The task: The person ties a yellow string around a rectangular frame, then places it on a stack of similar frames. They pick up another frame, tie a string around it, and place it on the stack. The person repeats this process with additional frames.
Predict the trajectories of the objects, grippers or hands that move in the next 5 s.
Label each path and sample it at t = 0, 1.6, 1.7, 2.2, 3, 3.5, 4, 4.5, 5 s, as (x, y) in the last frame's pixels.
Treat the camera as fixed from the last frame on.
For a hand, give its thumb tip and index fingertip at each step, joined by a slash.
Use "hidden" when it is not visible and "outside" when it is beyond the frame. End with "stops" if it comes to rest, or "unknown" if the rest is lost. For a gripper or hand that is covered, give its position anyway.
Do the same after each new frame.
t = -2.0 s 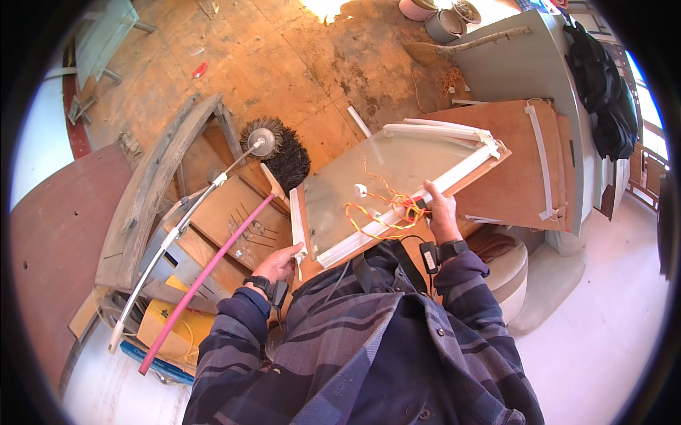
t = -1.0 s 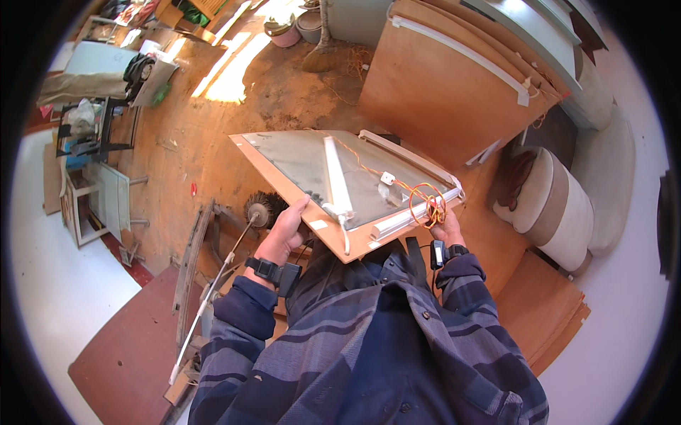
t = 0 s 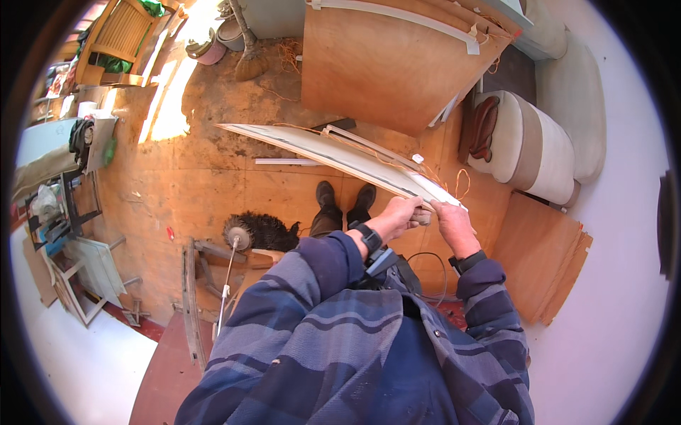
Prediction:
wood-framed rectangular panel with yellow string: (346, 157) (345, 187) (342, 190) (352, 194) (371, 209) (415, 235) (462, 247) (472, 247) (480, 256)
left hand: (419, 198)/(423, 205) (264, 151)/(271, 160) (259, 152)/(265, 165) (250, 148)/(237, 150) (269, 138)/(253, 141) (362, 137)/(351, 134) (431, 161)/(416, 156) (450, 186)/(438, 180) (484, 207)/(471, 202)
right hand: (442, 212)/(436, 207) (455, 260)/(455, 262) (455, 248)/(448, 258) (445, 240)/(436, 254) (462, 264)/(455, 276) (466, 309)/(455, 318) (507, 311)/(497, 319) (519, 300)/(511, 309) (512, 306)/(504, 313)

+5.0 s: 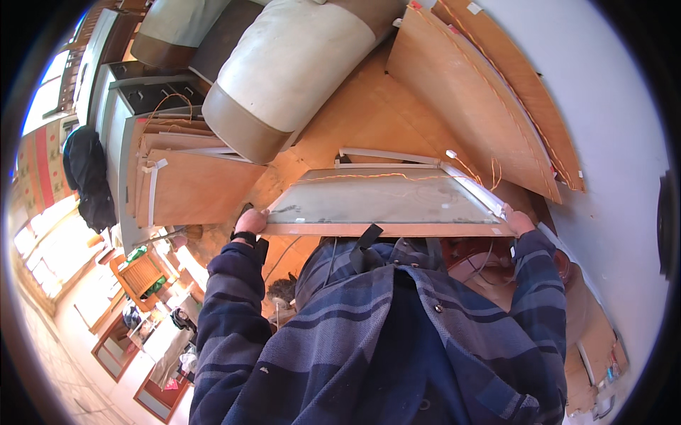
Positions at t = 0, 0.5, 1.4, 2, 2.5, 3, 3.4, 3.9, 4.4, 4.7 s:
wood-framed rectangular panel with yellow string: (383, 200) (401, 170) (399, 171) (403, 161) (416, 142) (433, 126) (453, 122) (478, 111) stops
left hand: (268, 211)/(259, 220) (304, 113)/(294, 115) (323, 100)/(303, 102) (337, 77)/(317, 77) (345, 60)/(329, 58) (365, 30)/(359, 35) (374, 12)/(366, 23) (335, 146)/(332, 154) (344, 283)/(350, 289) (346, 298)/(353, 303)
right hand: (504, 204)/(510, 217) (511, 234)/(506, 249) (497, 238)/(490, 249) (486, 240)/(480, 251) (509, 218)/(502, 233) (531, 205)/(521, 216) (551, 223)/(532, 220) (486, 242)/(475, 249) (495, 133)/(495, 140) (415, 143)/(421, 148)

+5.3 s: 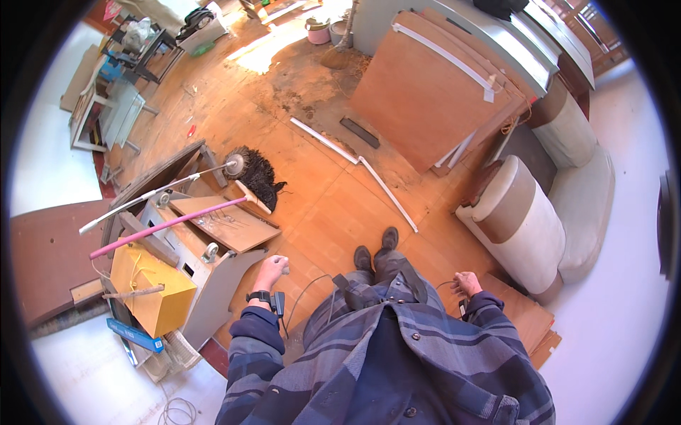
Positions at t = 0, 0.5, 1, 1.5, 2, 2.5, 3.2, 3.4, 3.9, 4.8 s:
white plastic strip: (323, 140) (323, 140) (323, 140) (323, 140) (323, 140) (323, 140) (312, 141) (316, 136) (398, 130) (520, 184)
white plastic strip: (389, 193) (389, 193) (389, 193) (389, 193) (389, 193) (389, 193) (385, 207) (384, 203) (403, 139) (517, 204)
left hand: (286, 259)/(286, 261) (284, 225)/(283, 227) (288, 170)/(287, 173) (308, 138)/(305, 140) (324, 155)/(325, 149) (340, 164)/(336, 158) (318, 149)/(313, 147) (315, 140)/(310, 138) (370, 149)/(374, 153) (446, 134)/(440, 138)
right hand: (457, 273)/(454, 280) (432, 221)/(430, 228) (421, 185)/(419, 193) (396, 217)/(397, 223) (371, 176)/(378, 180) (367, 177)/(375, 183) (374, 195)/(381, 200) (374, 196)/(384, 205) (381, 150)/(381, 155) (489, 201)/(507, 207)

